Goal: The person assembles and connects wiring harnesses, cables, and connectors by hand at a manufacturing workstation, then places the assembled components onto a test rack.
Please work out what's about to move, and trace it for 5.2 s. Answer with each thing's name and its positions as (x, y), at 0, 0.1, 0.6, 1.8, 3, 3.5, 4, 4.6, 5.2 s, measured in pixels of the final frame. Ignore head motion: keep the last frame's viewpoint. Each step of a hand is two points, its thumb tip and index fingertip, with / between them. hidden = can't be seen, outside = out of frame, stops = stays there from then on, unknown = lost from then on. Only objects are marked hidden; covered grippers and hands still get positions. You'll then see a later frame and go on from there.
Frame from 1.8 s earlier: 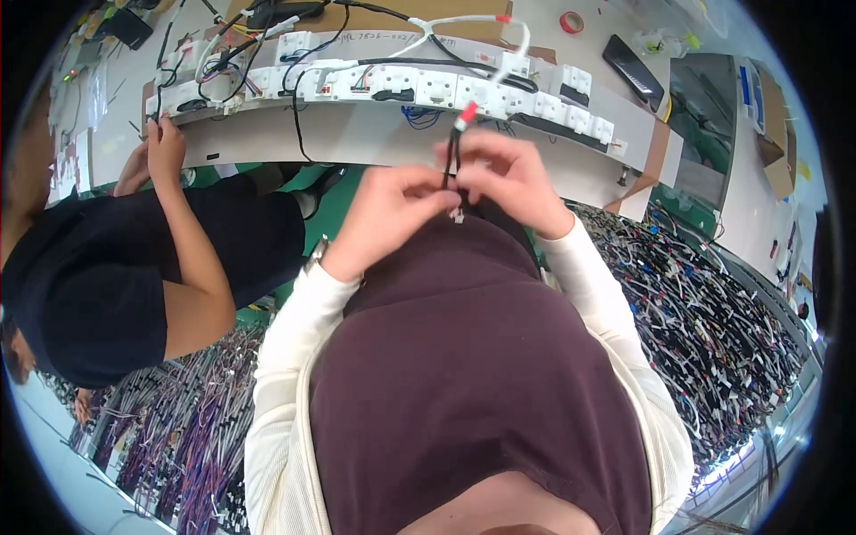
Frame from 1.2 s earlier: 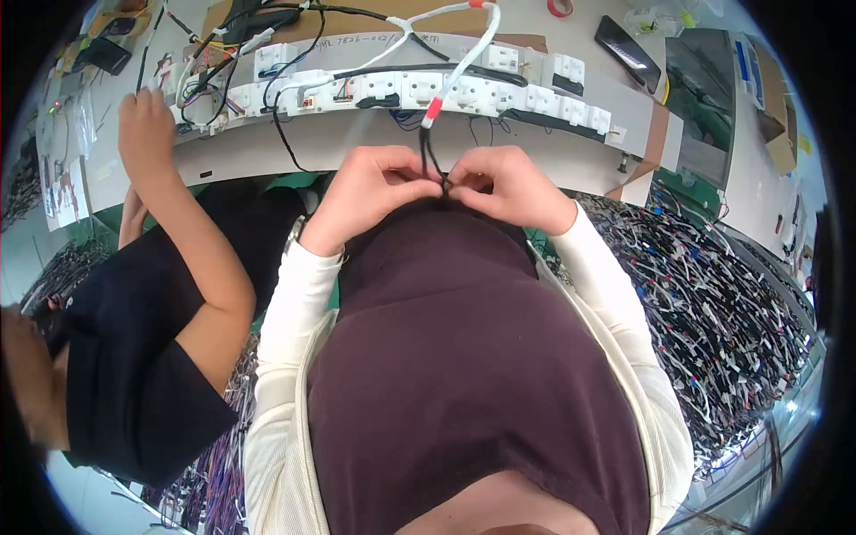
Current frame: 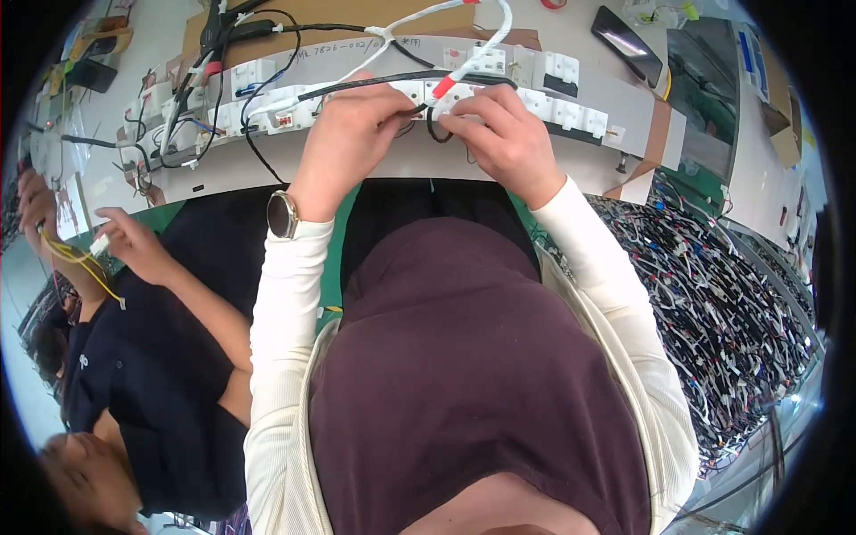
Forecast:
black and white wiring harness: (380, 32) (382, 32) (378, 33) (376, 33) (361, 50) (371, 63) (414, 56) (407, 26) (396, 16)
left hand: (406, 114)/(410, 101) (395, 112)/(400, 98) (406, 113)/(405, 100) (300, 170)/(250, 170) (360, 279)/(375, 283) (358, 229)/(385, 223) (520, 217)/(519, 199) (502, 97)/(520, 82) (525, 129)/(523, 121)
right hand: (466, 128)/(451, 116) (465, 127)/(451, 118) (458, 127)/(464, 120) (452, 114)/(448, 110) (454, 82)/(450, 71) (477, 208)/(459, 194) (536, 221)/(531, 209) (546, 86)/(551, 79) (514, 76)/(510, 63)

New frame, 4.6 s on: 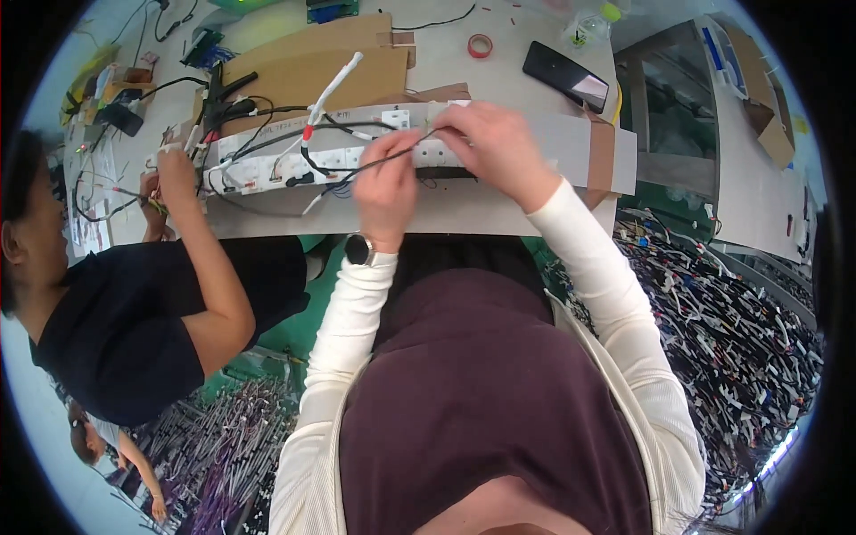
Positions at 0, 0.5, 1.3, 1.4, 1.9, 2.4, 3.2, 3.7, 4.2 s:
black and white wiring harness: (310, 110) (303, 103) (313, 103) (315, 101) (317, 100) (318, 100) (324, 99) (310, 98) (238, 139)
left hand: (407, 152)/(416, 136) (428, 177)/(421, 170) (388, 138)/(388, 127) (382, 140)/(382, 128) (375, 136)/(389, 128) (380, 132)/(398, 106) (388, 153)/(411, 110) (255, 209)/(255, 195) (122, 217)/(164, 213)
right hand: (442, 133)/(444, 126) (417, 131)/(408, 120) (414, 140)/(403, 130) (412, 140)/(402, 130) (412, 143)/(406, 130) (407, 146)/(408, 138) (418, 156)/(414, 141) (572, 186)/(589, 159) (292, 162)/(312, 142)

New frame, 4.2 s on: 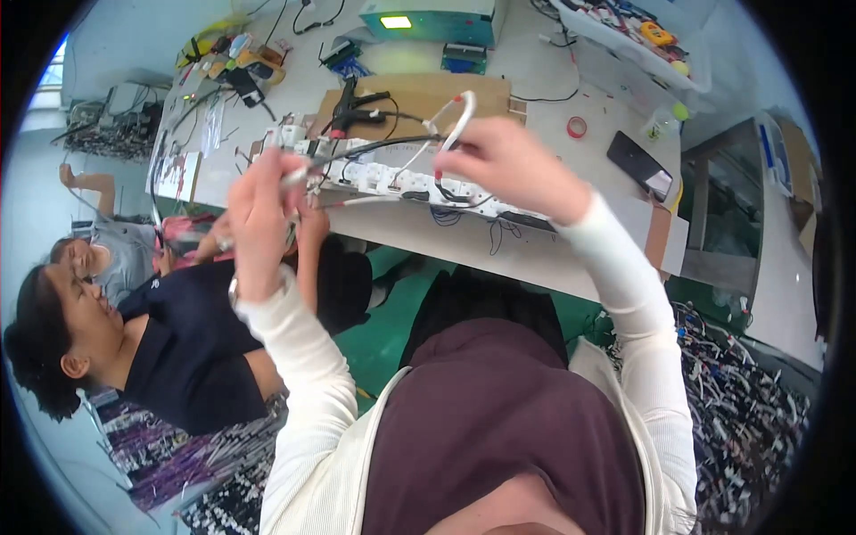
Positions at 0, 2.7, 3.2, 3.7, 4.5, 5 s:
black and white wiring harness: (399, 139) (551, 463) (566, 433) (651, 519) outside outside
left hand: (273, 154)/(307, 170) (569, 391)/(571, 396) (551, 356)/(550, 358) (607, 519)/(626, 497) unknown
right hand: (444, 170)/(455, 163) outside outside outside/(647, 526) outside outside

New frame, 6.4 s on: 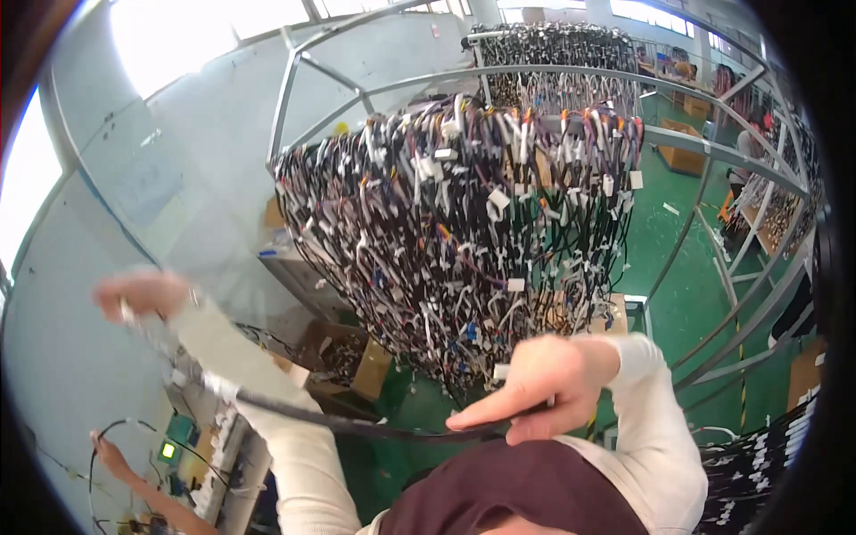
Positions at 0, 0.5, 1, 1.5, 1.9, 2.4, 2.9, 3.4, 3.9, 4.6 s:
black and white wiring harness: (401, 433) (628, 121) hidden hidden hidden hidden hidden hidden hidden hidden
black and white wiring harness: (134, 423) (134, 423) (134, 423) (134, 423) (134, 443) (163, 471) (175, 469) (184, 478) (185, 483) (171, 479)
left hand: (106, 286)/(109, 283) (515, 98)/(496, 59) (344, 393)/(334, 386) (189, 462)/(185, 486) (185, 457)/(186, 457) (189, 486)/(188, 474) (172, 477)/(177, 467) (213, 485)/(211, 489) (213, 499)/(211, 502) (211, 498)/(210, 505)
right hand: (509, 439)/(449, 423) (664, 141)/(636, 147) (259, 190)/(252, 186) (289, 395)/(281, 392) (165, 442)/(160, 437) (210, 461)/(220, 462) (194, 474)/(208, 483) (201, 485)/(209, 484) (207, 484)/(209, 489) (199, 499)/(196, 496)

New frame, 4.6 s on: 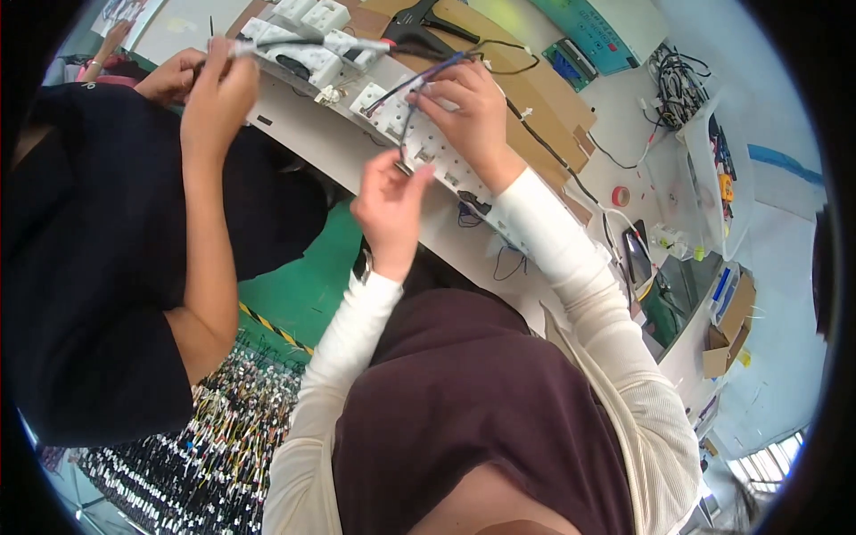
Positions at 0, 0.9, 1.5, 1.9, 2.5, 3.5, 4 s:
black and white wiring harness: (495, 83) (489, 87) (507, 99) (511, 136) (500, 137) (487, 125) (490, 130)
left hand: (432, 169)/(410, 152) (400, 135)/(377, 132) (403, 141)/(388, 143) (398, 202)/(392, 200) (354, 203)/(354, 202) (389, 182)/(388, 180) (430, 138)/(407, 89)
right hand: (422, 98)/(432, 92) (423, 110)/(426, 95) (443, 121)/(425, 104) (415, 113)/(435, 115) (410, 123)/(419, 119) (404, 102)/(422, 82) (656, 268)/(660, 261)

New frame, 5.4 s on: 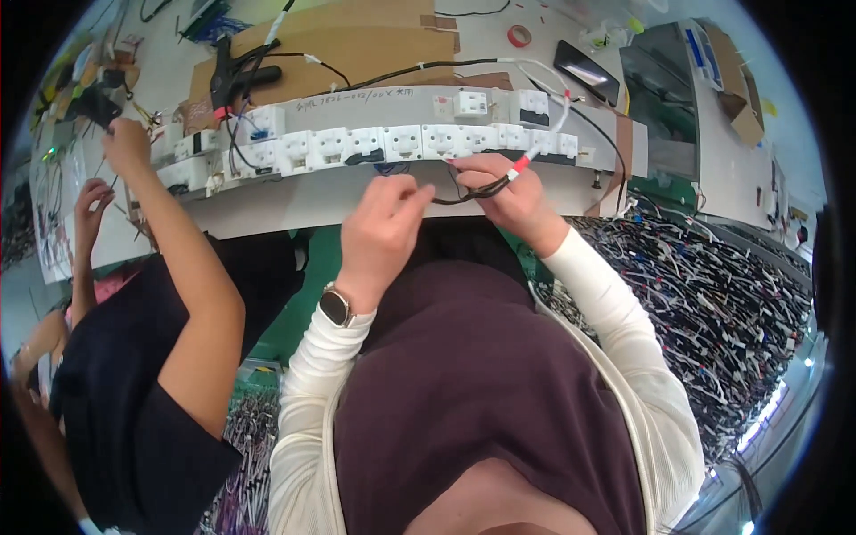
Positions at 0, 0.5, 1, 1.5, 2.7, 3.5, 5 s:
black and white wiring harness: (395, 74) (399, 79) (399, 82) (401, 80) (423, 77) (482, 63) (381, 79)
left hand: (418, 207)/(430, 192) (407, 175)/(413, 167) (402, 172)/(405, 159) (393, 163)/(389, 150) (403, 164)/(393, 127) (602, 227)/(603, 193) (316, 205)/(323, 201)
right hand: (471, 184)/(463, 178) (457, 190)/(448, 180) (456, 185)/(448, 173) (449, 174)/(450, 167) (451, 168)/(459, 130) (673, 104)/(666, 136) (340, 199)/(303, 202)

